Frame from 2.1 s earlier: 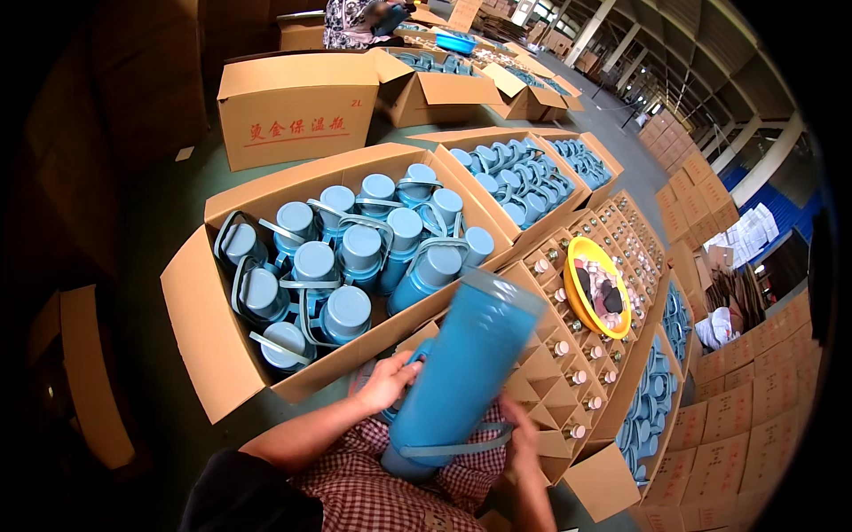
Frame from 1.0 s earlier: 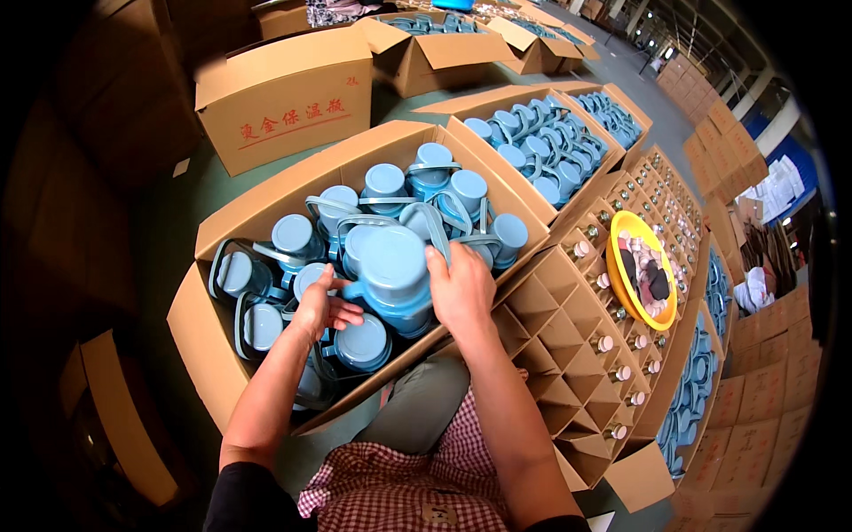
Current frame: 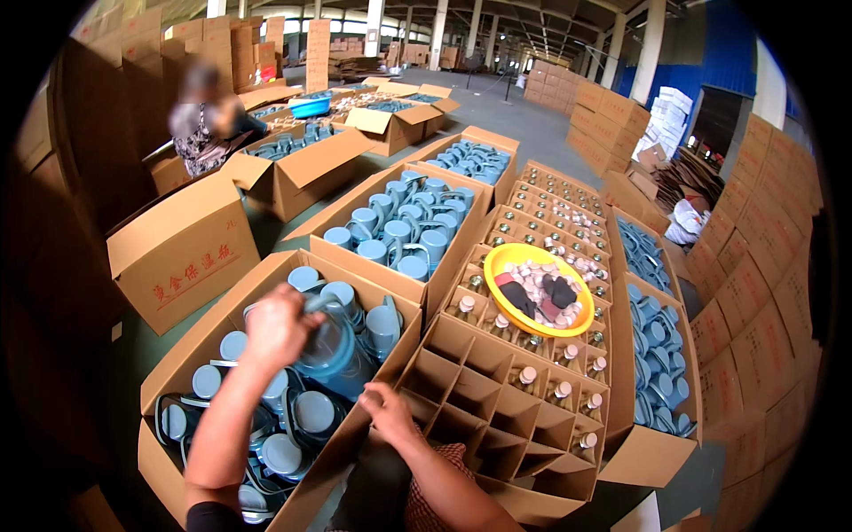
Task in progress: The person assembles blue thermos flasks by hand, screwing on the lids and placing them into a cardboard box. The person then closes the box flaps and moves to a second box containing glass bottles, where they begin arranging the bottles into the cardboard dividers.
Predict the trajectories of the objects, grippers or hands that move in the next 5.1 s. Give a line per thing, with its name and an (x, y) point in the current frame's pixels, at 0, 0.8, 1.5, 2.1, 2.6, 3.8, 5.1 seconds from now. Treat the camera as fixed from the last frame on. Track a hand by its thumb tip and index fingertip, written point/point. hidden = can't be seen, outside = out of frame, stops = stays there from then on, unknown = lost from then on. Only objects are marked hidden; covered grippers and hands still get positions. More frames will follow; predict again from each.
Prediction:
blue thermos flask: (333, 351) (438, 476) (432, 470) (420, 459) (420, 459) (438, 486) (395, 483)
grey round thermos base cap: hidden (466, 410) (481, 412) (410, 338) (365, 295) (468, 418) (415, 409)
silvery glass liner bottle: hidden hidden (534, 378) (520, 370) (481, 311) hidden hidden
left hand: (316, 322)/(301, 309) outside (426, 440)/(437, 403) (389, 332)/(408, 338) (425, 299)/(456, 290) (444, 491)/(451, 413) (433, 434)/(425, 411)
right hand: (361, 396)/(368, 385) (459, 417)/(469, 398) (490, 368)/(492, 355) (521, 376)/(529, 354) (492, 400)/(469, 354) (545, 390)/(502, 355) (452, 381)/(446, 396)

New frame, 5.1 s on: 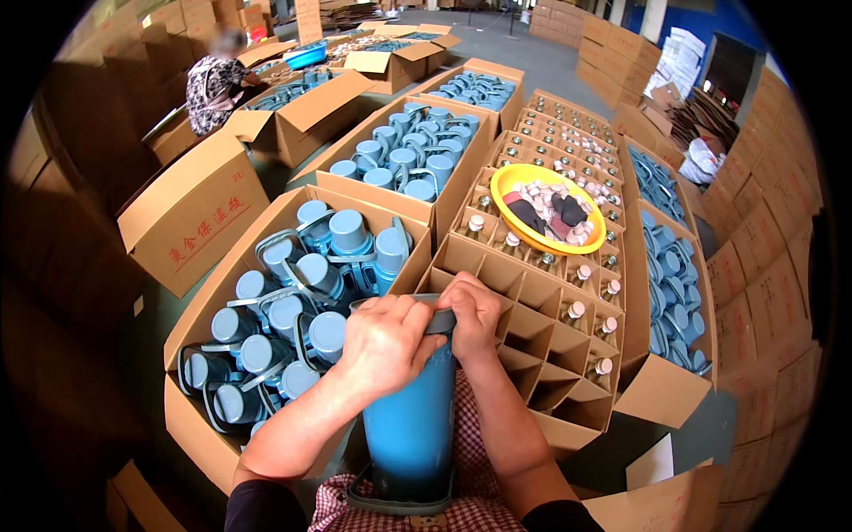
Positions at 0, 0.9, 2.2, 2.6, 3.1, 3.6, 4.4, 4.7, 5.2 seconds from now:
blue thermos flask: (407, 406) (434, 400) (485, 421) (462, 405) (405, 362) (338, 260) (356, 291) stops
grey round thermos base cap: (415, 314) (453, 314) (539, 366) (491, 320) (362, 257) hidden hidden hidden hidden
left hand: (435, 340)/(424, 314) (441, 332)/(434, 320) (452, 376)/(462, 387) (417, 403)/(416, 381) (365, 367)/(361, 344) (295, 279)/(316, 293) (338, 301)/(335, 303) (337, 308)/(332, 308) (332, 315)/(333, 311)
right hand: (450, 283)/(447, 303) (507, 270)/(447, 259) (548, 373)/(543, 348) (548, 322)/(539, 301) (487, 441)/(498, 428) (356, 216)/(348, 218) (361, 284)/(359, 279) (377, 260)/(384, 253) (398, 222)/(408, 226)

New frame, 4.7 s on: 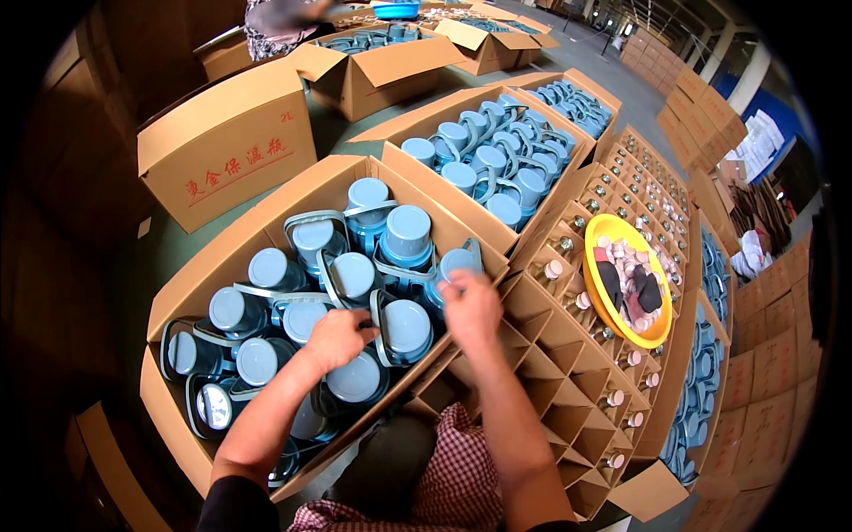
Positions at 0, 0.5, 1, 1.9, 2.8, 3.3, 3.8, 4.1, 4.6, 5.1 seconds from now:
blue thermos flask: (455, 275) (457, 272) (427, 375) (470, 517) (523, 517) stops
grey round thermos base cap: hidden hidden (448, 243) (525, 465) (502, 319) (532, 333) (487, 272) (459, 357) (502, 325) (518, 330)
silvery glass liner bottle: hidden (613, 471) (613, 471) (613, 471) (604, 457) (646, 455) (679, 380) (695, 435) (573, 499) (560, 491)
left hand: (375, 332)/(367, 326) (368, 348)/(369, 338) (390, 330)/(424, 334) (453, 406)/(544, 347) (472, 276)/(488, 277) (510, 349)/(525, 352) (550, 281)/(576, 267) (580, 321)/(620, 307) (484, 320)/(527, 316) (462, 314)/(465, 275)
right hand: (441, 289)/(451, 281) (480, 250)/(490, 256) outside (583, 488)/(554, 424) (604, 454)/(612, 442) (656, 452)/(676, 431) (630, 463)/(640, 447) (733, 366)/(733, 281) (583, 491)/(582, 462) (556, 501)/(567, 472)

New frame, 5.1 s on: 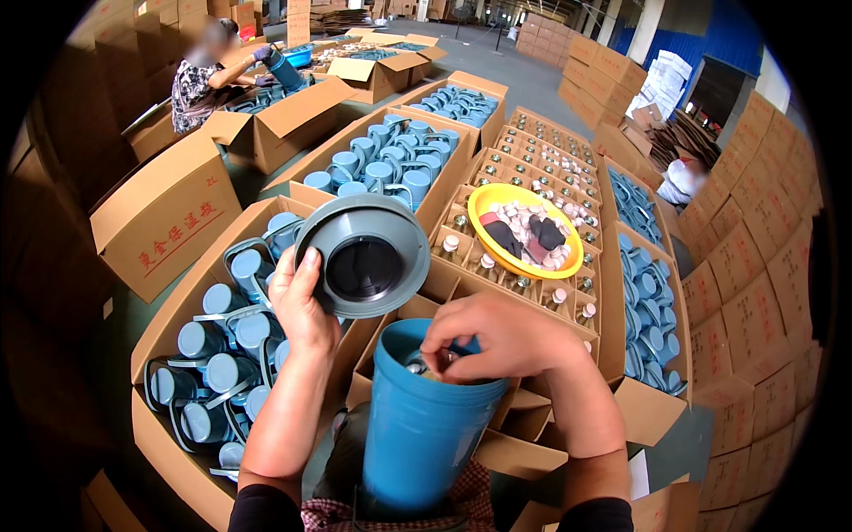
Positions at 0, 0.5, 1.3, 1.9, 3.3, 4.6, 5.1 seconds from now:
blue thermos flask: (426, 423) (440, 421) (415, 434) (419, 423) (423, 423) (435, 441) (398, 404)
grey round thermos base cap: (362, 257) (461, 342) (431, 357) (431, 351) (451, 357) (471, 402) (369, 307)
left hand: (316, 251)/(318, 232) (427, 374)/(443, 344) (424, 419)/(409, 374) (424, 411)/(411, 366) (454, 389)/(431, 371) (407, 387)/(430, 395) (355, 428)/(361, 418)
right hand: (442, 379)/(447, 357) (547, 317)/(510, 305) (516, 352)/(477, 362) (489, 298)/(457, 330) (531, 327)/(460, 303) (503, 407)/(491, 378) (480, 500)/(475, 505)

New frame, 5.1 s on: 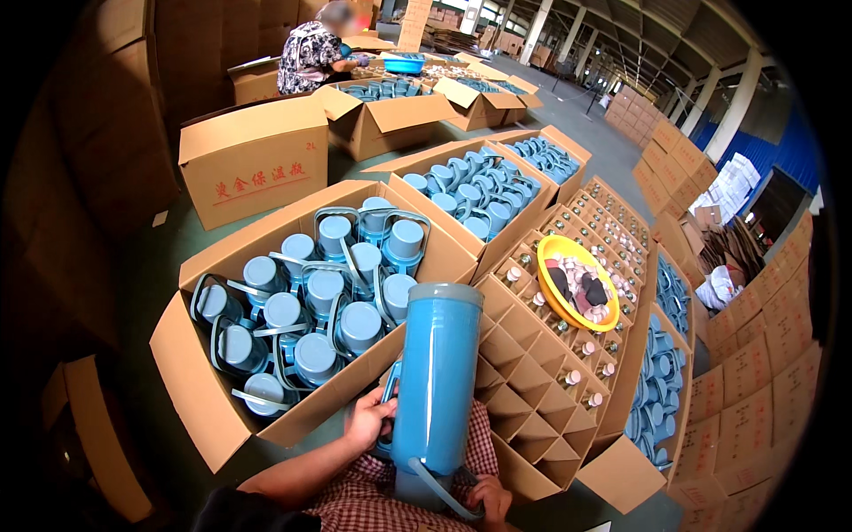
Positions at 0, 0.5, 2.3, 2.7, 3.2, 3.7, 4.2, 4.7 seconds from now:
blue thermos flask: (435, 388) (439, 282) hidden (444, 265) stops
blue thermos flask: (365, 265) (365, 265) (485, 293) (466, 395) (466, 376) (474, 369) stops
grey round thermos base cap: hidden hidden (522, 192) (476, 316) (460, 322) (473, 275) (492, 291) (429, 213)
silvery glass liner bottle: (568, 380) (568, 380) (568, 380) (568, 380) (568, 380) (562, 384) (589, 312) (519, 238)
left hand: (392, 397)/(399, 390) (396, 270)/(401, 268) (406, 449)/(456, 433) (454, 411)/(467, 384) (449, 262)/(496, 234) (460, 252)/(462, 251) (495, 312)/(507, 318) (482, 206)/(509, 210)
right hand: (484, 490)/(474, 497) (496, 276)/(490, 284) (545, 233)/(509, 217) (479, 303)/(470, 318) (504, 321)/(501, 303) (558, 384)/(565, 373) (586, 328)/(600, 286) (589, 243)/(597, 202)

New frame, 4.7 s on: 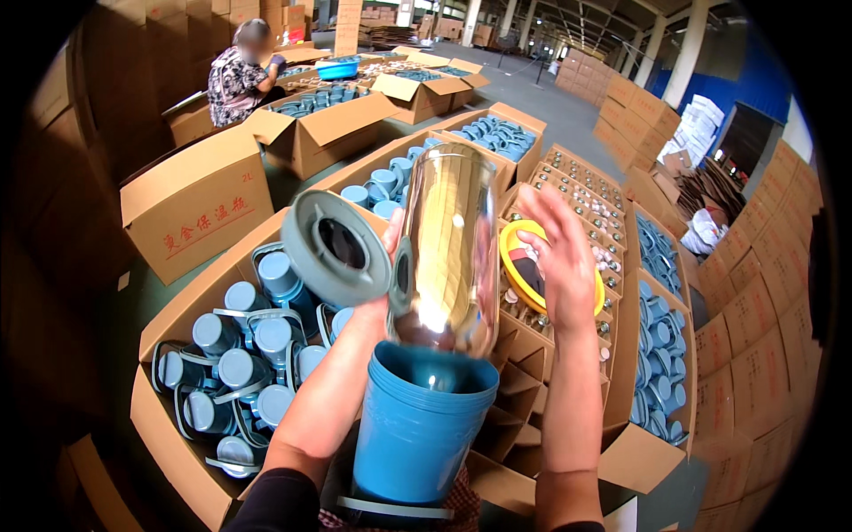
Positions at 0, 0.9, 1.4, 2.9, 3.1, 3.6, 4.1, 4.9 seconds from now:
blue thermos flask: (418, 428) (418, 428) (420, 432) (421, 440) (418, 434) (418, 447) (414, 443) (385, 422)
grey round thermos base cap: (337, 247) (374, 279) (442, 363) (451, 363) (437, 364) (441, 358) (450, 368) (359, 331)
silvery glass liner bottle: (446, 259) (424, 374) hidden hidden hidden hidden hidden hidden
left hand: (398, 225)/(437, 219) (334, 281)/(333, 261) (407, 392)/(429, 360) (474, 400)/(453, 383) (407, 377)/(401, 364) (487, 402)/(482, 378) (462, 409)/(467, 384) (336, 428)/(344, 434)
right hand: (539, 251)/(544, 188) (429, 359)/(444, 357) (528, 364)/(487, 354) (512, 330)/(452, 310) (528, 347)/(472, 321) (516, 330)/(439, 297) (524, 343)/(441, 329) outside/(440, 511)

